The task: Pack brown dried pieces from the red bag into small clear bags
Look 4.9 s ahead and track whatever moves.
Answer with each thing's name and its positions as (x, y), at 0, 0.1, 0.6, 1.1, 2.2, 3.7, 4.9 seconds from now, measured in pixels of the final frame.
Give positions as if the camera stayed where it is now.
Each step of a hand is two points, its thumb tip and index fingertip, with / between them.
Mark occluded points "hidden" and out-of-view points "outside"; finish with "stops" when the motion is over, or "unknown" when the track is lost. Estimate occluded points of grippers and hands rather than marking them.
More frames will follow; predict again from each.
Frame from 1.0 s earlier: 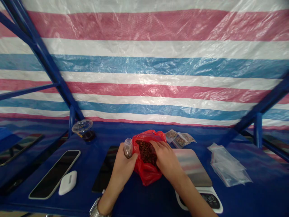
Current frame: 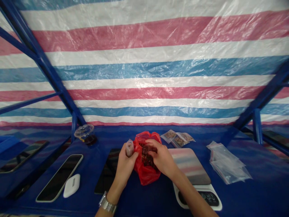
small clear measuring cup: (147, 149) (148, 147) (140, 150) (138, 150) (145, 145) (150, 150) (150, 150)
small clear zip bag: (130, 148) (131, 151) (138, 155) (138, 155) (138, 154) (182, 163) (180, 162)
left hand: (138, 152)/(136, 149) (138, 151)/(135, 152) (139, 153)/(141, 147) (139, 153)/(140, 149) (138, 151)/(138, 150) (143, 156)/(142, 145) (160, 168)/(163, 160)
right hand: (152, 152)/(144, 143) (153, 149)/(147, 140) (148, 152)/(135, 143) (146, 153)/(131, 143) (149, 149)/(142, 140) (193, 144)/(190, 142) (184, 150)/(182, 153)

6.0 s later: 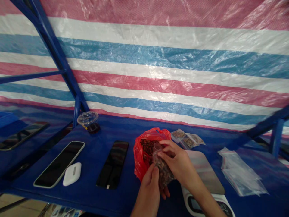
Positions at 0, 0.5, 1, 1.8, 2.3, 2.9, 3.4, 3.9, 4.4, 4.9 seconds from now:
small clear zip bag: (163, 167) (161, 166) (180, 160) (199, 171) (199, 171) (188, 172) (180, 168) (160, 161) (164, 161) (161, 159)
left hand: (156, 162)/(161, 163) (156, 161)/(155, 157) (161, 167)/(163, 149) (166, 170)/(169, 159) (169, 173)/(175, 166) (178, 173)/(174, 165) (174, 170)/(169, 162) unknown
right hand: (159, 151)/(158, 144) (162, 152)/(161, 144) (188, 154)/(186, 152) (214, 149)/(209, 149) (207, 151)/(202, 149) (192, 154)/(189, 156) (175, 151)/(172, 153) (157, 145)/(154, 147) (160, 145)/(157, 147) (158, 145)/(156, 149)

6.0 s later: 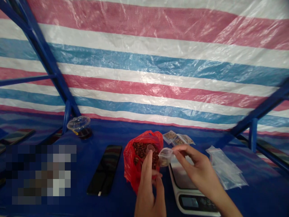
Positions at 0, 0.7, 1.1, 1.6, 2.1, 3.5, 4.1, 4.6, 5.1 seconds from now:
small clear zip bag: (165, 157) (188, 167) (188, 167) (188, 167) (170, 165) (183, 154) (185, 140) stops
small clear zip bag: hidden hidden hidden hidden hidden hidden (217, 159) (198, 170) (148, 169)
left hand: (160, 172)/(149, 154) (164, 178)/(162, 164) (167, 179)/(168, 168) (172, 179)/(172, 168) (162, 158)/(166, 154) (156, 154)/(159, 150) (161, 161)/(164, 156) (183, 182)/(173, 157) (161, 165)/(152, 164)
right hand: (176, 151)/(172, 152) (205, 150)/(200, 150) (204, 150)/(198, 151) (190, 153)/(188, 158) (177, 158)/(174, 162) (187, 143)/(183, 143) (219, 150)/(211, 143) (203, 157)/(197, 159) (170, 164)/(162, 159)

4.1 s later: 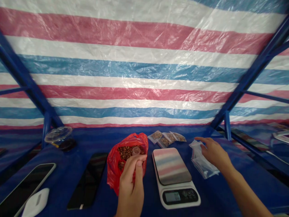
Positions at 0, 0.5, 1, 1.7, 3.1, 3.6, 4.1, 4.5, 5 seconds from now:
red plastic bag of dried pieces: (127, 161) (127, 161) (127, 161) (130, 164) (135, 163) stops
small clear measuring cup: (136, 151) (136, 151) (136, 151) (135, 149) (133, 154) (137, 149) (127, 153) (124, 157) (140, 155)
small clear zip bag: (199, 152) (175, 164) (127, 171) (116, 153) (116, 150) (111, 153) (127, 157) (126, 159) (115, 162)
left hand: (140, 161)/(145, 157) (161, 178)/(153, 156) (139, 166)/(133, 166) (123, 149)/(119, 150) (123, 147)/(120, 147) (118, 149)/(114, 147) (126, 158)/(129, 147) (127, 158)/(129, 151) (121, 155)/(118, 162)
right hand: (200, 143)/(193, 138) (179, 152)/(174, 154) (149, 163)/(141, 160) (140, 152)/(131, 146) (135, 154)/(126, 146) (138, 152)/(134, 142) (136, 156)/(121, 149) (136, 158)/(115, 152) (150, 158)/(135, 151)

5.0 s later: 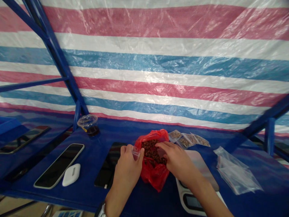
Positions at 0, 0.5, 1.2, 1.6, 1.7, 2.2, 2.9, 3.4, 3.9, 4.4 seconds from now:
small clear measuring cup: (160, 151) (155, 153) (154, 147) (146, 157) (146, 158) (148, 163) (158, 151) (156, 152) stops
small clear zip bag: (135, 153) (137, 152) (138, 152) (142, 156) (143, 157) (145, 161) (139, 157) (135, 158) (130, 158) (111, 161)
left hand: (142, 148)/(138, 153) (146, 147)/(144, 152) (144, 151)/(142, 151) (145, 156)/(146, 153) (145, 157)/(146, 153) (146, 160)/(149, 154) (144, 154)/(142, 155) unknown
right hand: (170, 156)/(154, 146) (159, 156)/(148, 144) (160, 151)/(154, 141) (155, 159)/(140, 153) (155, 161)/(139, 155) (155, 163)/(142, 157) (163, 154)/(155, 147) (121, 162)/(118, 156) (134, 149)/(127, 147) (132, 163)/(121, 162)

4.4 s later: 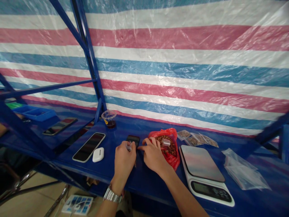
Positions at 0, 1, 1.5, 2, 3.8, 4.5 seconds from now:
red plastic bag of dried pieces: (165, 149) (165, 149) (166, 148) (168, 155) (168, 156) (170, 159)
small clear measuring cup: (166, 142) (169, 145) (171, 145) (175, 160) (169, 151) (166, 149)
small clear zip bag: (129, 147) (159, 156) (154, 151) (145, 148) (151, 144) (156, 144)
left hand: (133, 142)/(132, 146) (161, 154)/(162, 157) (160, 152)/(159, 152) (152, 151)/(151, 147) (156, 148)/(156, 146) (160, 147)/(160, 144)
right hand: (146, 151)/(136, 150) (173, 149)/(165, 142) (173, 148)/(166, 140) (175, 161)/(169, 156) (170, 153)/(160, 146) (165, 149)/(158, 142)

